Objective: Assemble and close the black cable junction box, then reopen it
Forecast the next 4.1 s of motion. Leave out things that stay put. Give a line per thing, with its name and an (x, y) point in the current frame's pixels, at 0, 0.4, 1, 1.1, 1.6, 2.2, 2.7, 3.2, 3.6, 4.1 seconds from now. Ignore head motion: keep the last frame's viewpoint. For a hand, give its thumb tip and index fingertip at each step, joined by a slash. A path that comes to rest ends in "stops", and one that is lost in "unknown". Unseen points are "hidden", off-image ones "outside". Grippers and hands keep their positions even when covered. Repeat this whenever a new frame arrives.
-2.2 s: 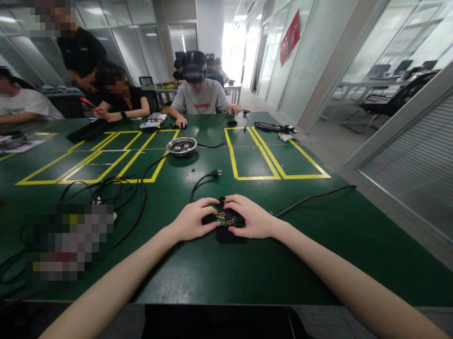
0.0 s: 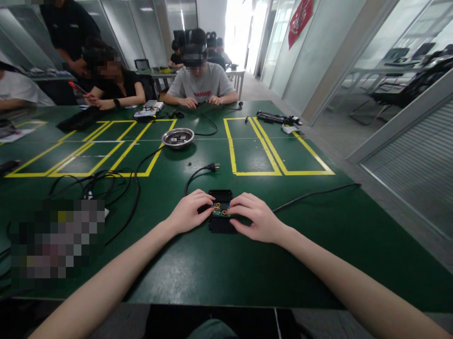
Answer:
green circuit board with black power cable: (221, 210) (223, 210) (223, 210) (223, 210) (223, 207) (224, 212) (225, 219) (225, 221) (223, 212) (221, 209)
black junction box base shell: (222, 226) (222, 226) (222, 226) (222, 226) (222, 226) (222, 226) (222, 226) (225, 226) (222, 216) (221, 213)
left hand: (213, 208)/(215, 210) (213, 208)/(214, 209) (212, 210)/(213, 211) (212, 210)/(213, 210) (211, 207)/(212, 205) (205, 212)/(206, 214) (205, 219)/(200, 222) (204, 220)/(200, 224) (205, 213)/(202, 216) (205, 209)/(205, 212)
right hand: (231, 223)/(227, 220) (239, 209)/(237, 210) (233, 220)/(234, 211) (234, 218)/(234, 211) (236, 207)/(237, 207) (242, 205)/(240, 213) (242, 211)/(242, 219) (241, 213)/(241, 221) (238, 208)/(238, 215) (237, 208)/(239, 213)

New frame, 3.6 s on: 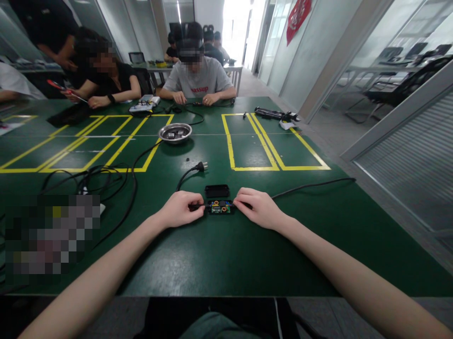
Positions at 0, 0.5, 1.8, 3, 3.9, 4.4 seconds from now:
black junction box lid shell: (217, 191) (217, 191) (220, 193) (221, 203) stops
left hand: (203, 208)/(200, 211) (202, 204)/(203, 208) (209, 213)/(212, 200) (210, 214)/(212, 204) (210, 213)/(217, 202) (212, 213)/(216, 203)
right hand: (235, 203)/(235, 209) (234, 203)/(236, 208) (234, 198)/(227, 193) (236, 206)/(226, 201) (232, 214)/(233, 208) (233, 214)/(222, 203)

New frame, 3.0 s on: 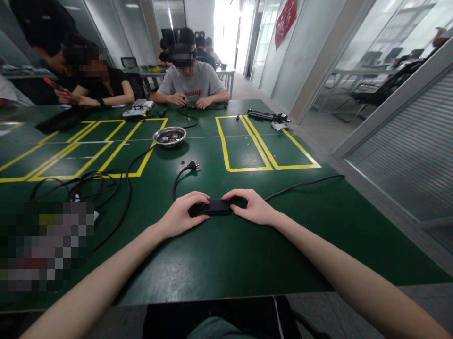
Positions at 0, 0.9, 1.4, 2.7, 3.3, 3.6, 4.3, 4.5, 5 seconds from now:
left hand: (207, 217)/(209, 207) (207, 216)/(214, 204) (209, 216)/(213, 205) (217, 218)/(216, 206) (219, 221)/(218, 207) (218, 221)/(217, 207) (216, 221)/(209, 213) (216, 222)/(208, 213) (215, 215)/(214, 201)
right hand: (232, 207)/(222, 202) (228, 216)/(229, 209) (229, 215)/(219, 205) (221, 217)/(216, 206) (220, 220)/(217, 208) (223, 219)/(216, 207) (223, 226)/(211, 204) (221, 219)/(219, 212) (223, 218)/(213, 201)

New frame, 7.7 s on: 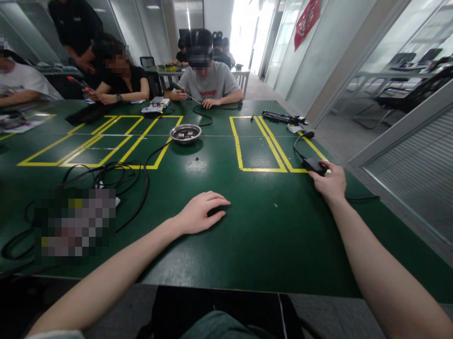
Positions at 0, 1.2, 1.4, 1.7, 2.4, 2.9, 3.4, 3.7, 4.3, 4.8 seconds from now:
green circuit board with black power cable: (315, 167) (309, 167) (310, 167) (321, 165) (271, 174) (230, 220) (229, 229) (221, 234) (227, 206) (227, 202)
black junction box base shell: (314, 169) (305, 170) (306, 170) (306, 170) (265, 178) (232, 235) (231, 246) (225, 252) (227, 219) (227, 214)
black junction box lid shell: (314, 164) (253, 178) (253, 178) (253, 178) (249, 180) (206, 197) (195, 181) (223, 188) stops
left hand: (224, 213)/(231, 207) (224, 214)/(231, 209) (224, 213)/(230, 209) (224, 214)/(230, 210) (224, 213)/(230, 209) (205, 202)/(216, 196) (191, 186)/(193, 184) (213, 195)/(215, 196) (220, 213)/(221, 193) (219, 206)/(221, 191)
right hand: (309, 171)/(315, 162) (307, 169)/(307, 167) (309, 168)/(308, 167) (313, 166)/(322, 162) (269, 180)/(266, 174) (238, 227)/(225, 225) (237, 235)/(226, 234) (232, 241)/(222, 240) (230, 212)/(227, 206) (232, 207)/(229, 193)

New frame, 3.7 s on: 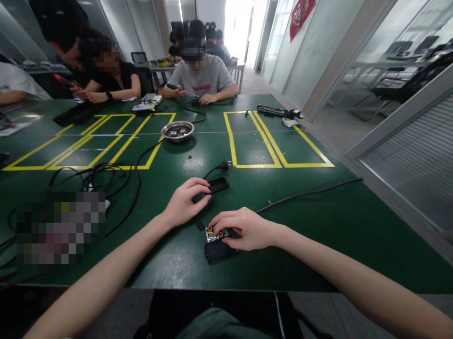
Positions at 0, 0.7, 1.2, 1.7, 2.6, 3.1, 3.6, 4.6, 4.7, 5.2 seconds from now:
green circuit board with black power cable: (215, 234) (222, 204) (222, 200) (219, 191) (225, 204) (224, 204) (224, 204) (224, 203) (224, 203) (223, 197)
black junction box base shell: (220, 251) (222, 217) (222, 212) (221, 203) (225, 208) (223, 207) (224, 208) (224, 207) (224, 207) (224, 200)
black junction box lid shell: (215, 186) (220, 188) (219, 185) (221, 181) stops
left hand: (207, 194)/(208, 195) (214, 212)/(215, 191) (214, 205)/(216, 189) (205, 194)/(209, 190) (204, 204)/(203, 207) (203, 204)/(202, 207) (204, 205)/(203, 207) (205, 204)/(204, 207) (205, 204)/(204, 207) (205, 198)/(207, 199)
right hand: (227, 239)/(216, 240) (225, 210)/(221, 205) (227, 205)/(223, 191) (227, 196)/(226, 187) (242, 200)/(242, 204) (240, 200)/(238, 201) (240, 201)/(238, 203) (239, 199)/(245, 206) (239, 198)/(245, 205) (236, 192)/(241, 199)

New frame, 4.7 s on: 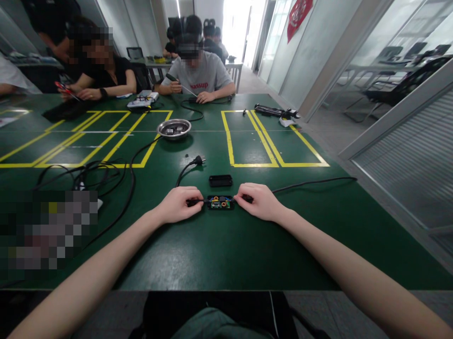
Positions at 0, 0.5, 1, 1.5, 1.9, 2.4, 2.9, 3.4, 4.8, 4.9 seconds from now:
black junction box lid shell: (220, 181) (220, 181) (220, 181) (221, 181) (220, 184) (219, 185) (220, 184) (221, 185) (219, 194) (219, 194)
left hand: (201, 203)/(201, 207) (202, 197)/(204, 198) (202, 196)/(204, 198) (205, 205)/(212, 188) (208, 205)/(211, 184) (208, 204)/(213, 189) (208, 202)/(211, 187) (208, 201)/(210, 191) (208, 202)/(214, 189) (208, 203)/(214, 188)
right hand: (235, 197)/(242, 204) (232, 191)/(238, 199) (232, 192)/(236, 199) (232, 191)/(224, 182) (232, 192)/(225, 190) (232, 190)/(227, 189) (231, 188)/(228, 190) (232, 189)/(234, 183) (230, 205)/(228, 199) (230, 206)/(226, 198)

